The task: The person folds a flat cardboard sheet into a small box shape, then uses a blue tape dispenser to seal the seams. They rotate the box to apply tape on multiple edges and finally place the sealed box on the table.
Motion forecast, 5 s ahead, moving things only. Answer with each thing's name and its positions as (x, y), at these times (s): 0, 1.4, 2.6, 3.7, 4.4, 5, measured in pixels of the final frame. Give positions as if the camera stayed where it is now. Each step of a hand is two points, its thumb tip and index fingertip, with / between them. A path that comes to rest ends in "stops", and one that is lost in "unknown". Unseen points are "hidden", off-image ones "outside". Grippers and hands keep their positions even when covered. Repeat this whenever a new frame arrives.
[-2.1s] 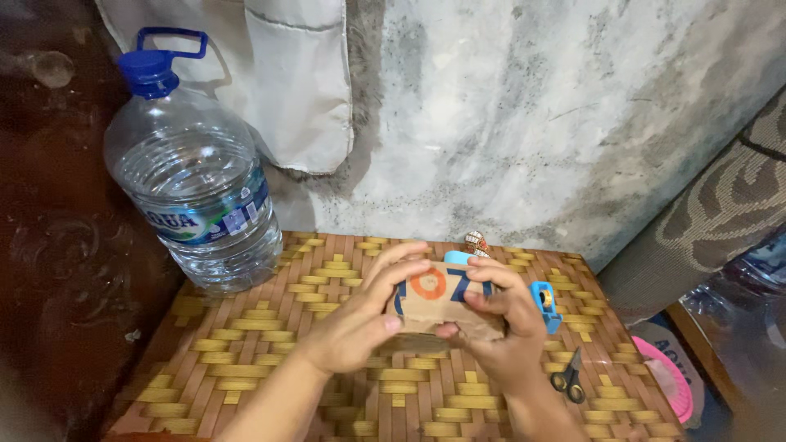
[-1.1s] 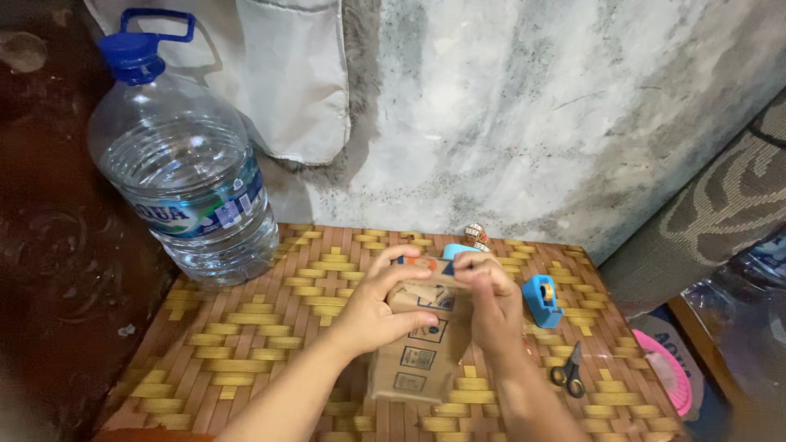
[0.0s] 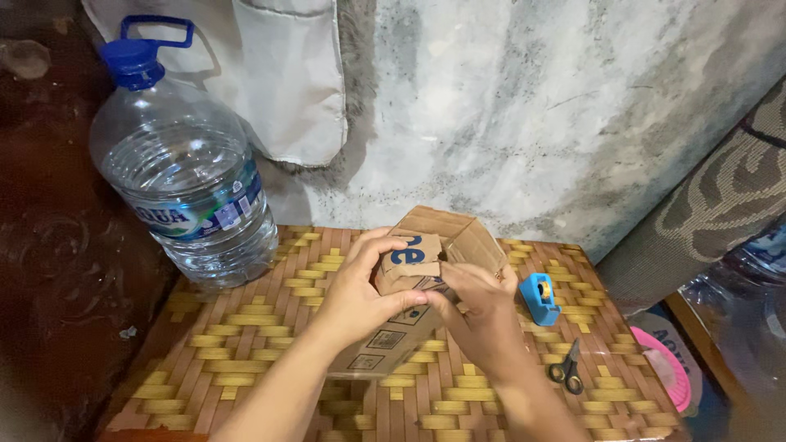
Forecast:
brown cardboard box: (411, 297) (420, 312) (408, 317) (424, 292) (417, 313) (410, 278)
left hand: (422, 299)/(401, 245) (436, 343)/(420, 243) (397, 305)/(398, 275) (427, 318)/(408, 264) (409, 301)/(382, 247) (356, 270)/(352, 237)
right hand: (429, 302)/(434, 270) (471, 305)/(456, 279) (431, 300)/(442, 261) (438, 296)/(454, 277) (427, 306)/(454, 262) (409, 318)/(454, 263)

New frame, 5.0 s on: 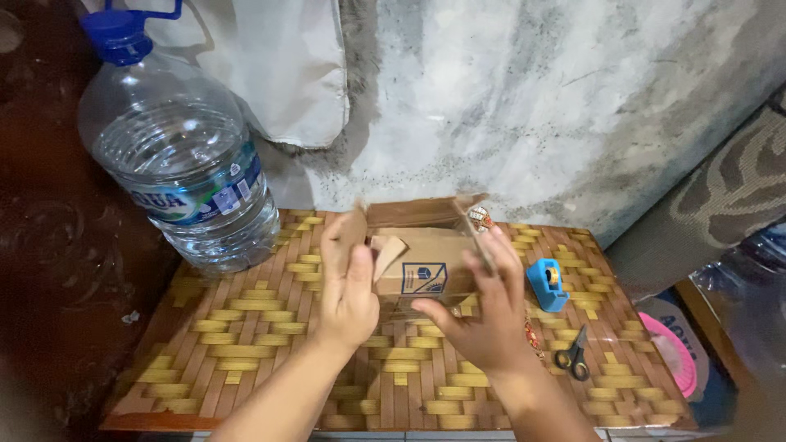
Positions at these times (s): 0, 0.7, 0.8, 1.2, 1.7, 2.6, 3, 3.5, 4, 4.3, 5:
brown cardboard box: (418, 262) (422, 264) (422, 262) (418, 259) (412, 278) (409, 293) (412, 283) (425, 265) (444, 260) (451, 253) (435, 280)
left hand: (361, 253)/(357, 219) (368, 267)/(386, 224) (368, 253)/(392, 221) (360, 245)/(378, 214) (377, 250)/(404, 232) (421, 293)/(400, 224) (429, 302)/(404, 224) (426, 297)/(398, 217) (429, 313)/(404, 224) (425, 308)/(391, 229) (426, 321)/(415, 241)
right hand: (416, 302)/(463, 247) (436, 297)/(454, 248) (436, 301)/(457, 257) (452, 289)/(449, 282) (420, 319)/(439, 270) (450, 277)/(486, 239) (453, 271)/(467, 261) (417, 304)/(438, 251) (428, 310)/(438, 279) (433, 307)/(464, 251) (421, 332)/(427, 283)

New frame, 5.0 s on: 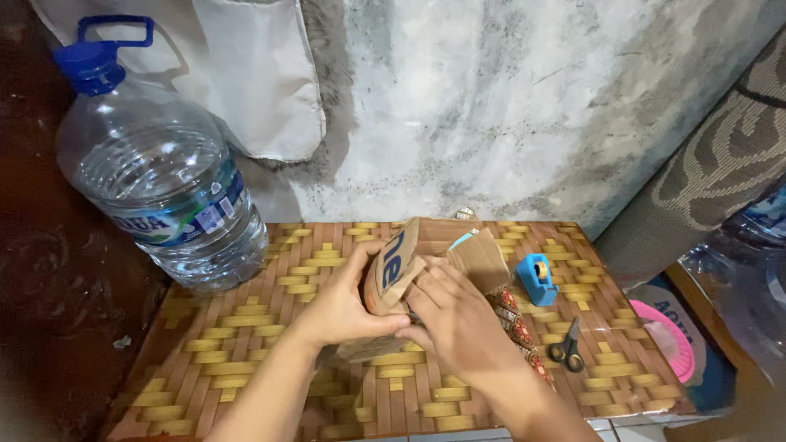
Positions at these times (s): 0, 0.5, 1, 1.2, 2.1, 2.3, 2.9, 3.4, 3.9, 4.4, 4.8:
brown cardboard box: (411, 282) (397, 290) (404, 273) (410, 279) (410, 281) (406, 287) (404, 307) (413, 299) (420, 296) (381, 291) (380, 282)
left hand: (405, 323)/(391, 245) (373, 291)/(359, 224) (381, 306)/(347, 215) (387, 298)/(364, 223) (395, 329)/(388, 232) (390, 335)/(392, 249) (389, 326)/(393, 271) (400, 324)/(373, 262) (403, 333)/(369, 261) (385, 311)/(387, 278) (382, 304)/(372, 281)
right hand: (400, 334)/(402, 286) (431, 295)/(469, 250) (425, 318)/(461, 240) (430, 313)/(445, 255) (431, 328)/(443, 269) (428, 331)/(440, 271) (426, 325)/(478, 230) (435, 325)/(464, 228) (441, 333)/(459, 266) (406, 304)/(398, 281) (431, 287)/(429, 256)

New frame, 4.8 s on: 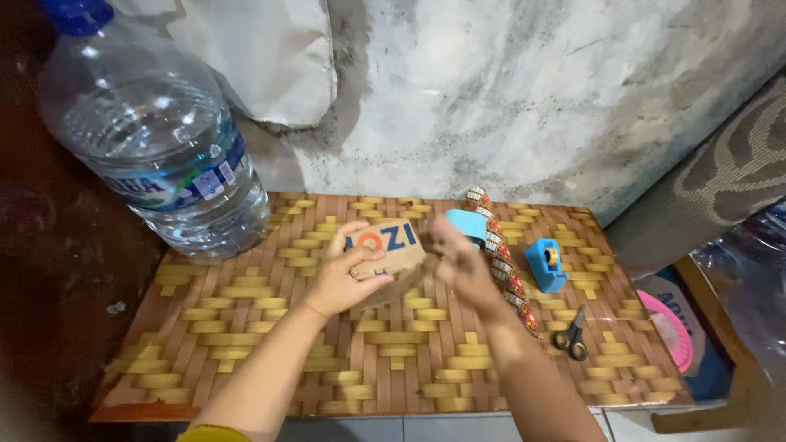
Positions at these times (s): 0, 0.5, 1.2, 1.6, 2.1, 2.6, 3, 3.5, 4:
brown cardboard box: (387, 258) (367, 257) (344, 252) (353, 253) (361, 248) (372, 248) (380, 240) (372, 234) (359, 241)
blue tape dispenser: (547, 265) (543, 264) (424, 269) (415, 273) stops
left hand: (387, 280)/(379, 256) (350, 237)/(333, 221) (338, 231)/(323, 212) (350, 247)/(337, 226) (330, 222)/(317, 207) (346, 219)/(329, 206) (365, 228)/(341, 213) (354, 216)/(329, 204) (364, 244)/(347, 223)
right hand: (438, 265)/(439, 233) (539, 277)/(560, 279) (440, 296)/(446, 277) (430, 271)/(442, 268) (393, 284)/(410, 249) (401, 271)/(420, 245) (422, 252)/(429, 243) (413, 277)/(402, 261) (437, 282)/(436, 288)

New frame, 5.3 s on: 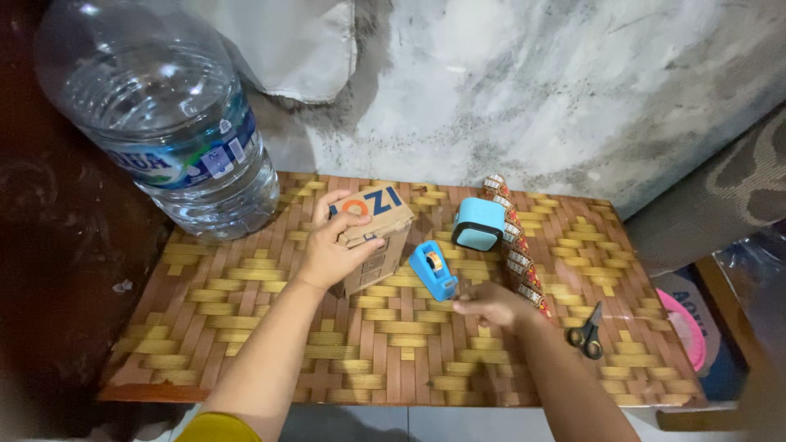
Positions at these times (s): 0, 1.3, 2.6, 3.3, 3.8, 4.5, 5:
brown cardboard box: (375, 236) (391, 230) (382, 230) (378, 227) (388, 229) (385, 225) (375, 224)
left hand: (379, 244)/(365, 223) (399, 257)/(388, 238) (372, 251)/(362, 212) (370, 242)/(360, 205) (380, 255)/(371, 219) (378, 259)/(369, 222) (364, 245)/(356, 207)
right hand: (453, 303)/(461, 307) (416, 237)/(435, 248) (449, 269)/(446, 271) (453, 289)/(454, 289) (417, 261)/(413, 252) (389, 236)/(406, 235) (391, 254)/(411, 254)

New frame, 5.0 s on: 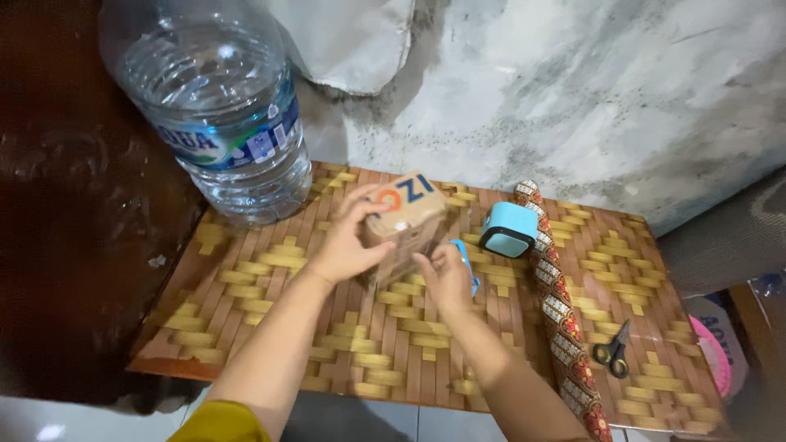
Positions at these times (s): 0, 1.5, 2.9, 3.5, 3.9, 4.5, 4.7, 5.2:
brown cardboard box: (402, 226) (434, 234) (428, 253) (433, 261) (433, 265) (435, 269) (433, 268) (426, 280)
light blue mini speaker: (510, 230) (510, 230) (510, 230) (510, 230) (510, 230) (504, 225) (517, 212) (449, 243)
left hand: (391, 246)/(386, 207) (352, 202)/(340, 178) (406, 285)/(408, 231) (415, 302)/(411, 205) (410, 311)/(403, 210) (407, 314)/(404, 217) (407, 311)/(404, 215) (411, 306)/(402, 208)
right hand: (415, 257)/(435, 258) (429, 275)/(477, 221) (427, 317)/(441, 281) (477, 253)/(470, 249) (465, 267)/(465, 232) (498, 246)/(519, 195) (509, 241)/(543, 196) (454, 283)/(461, 216)

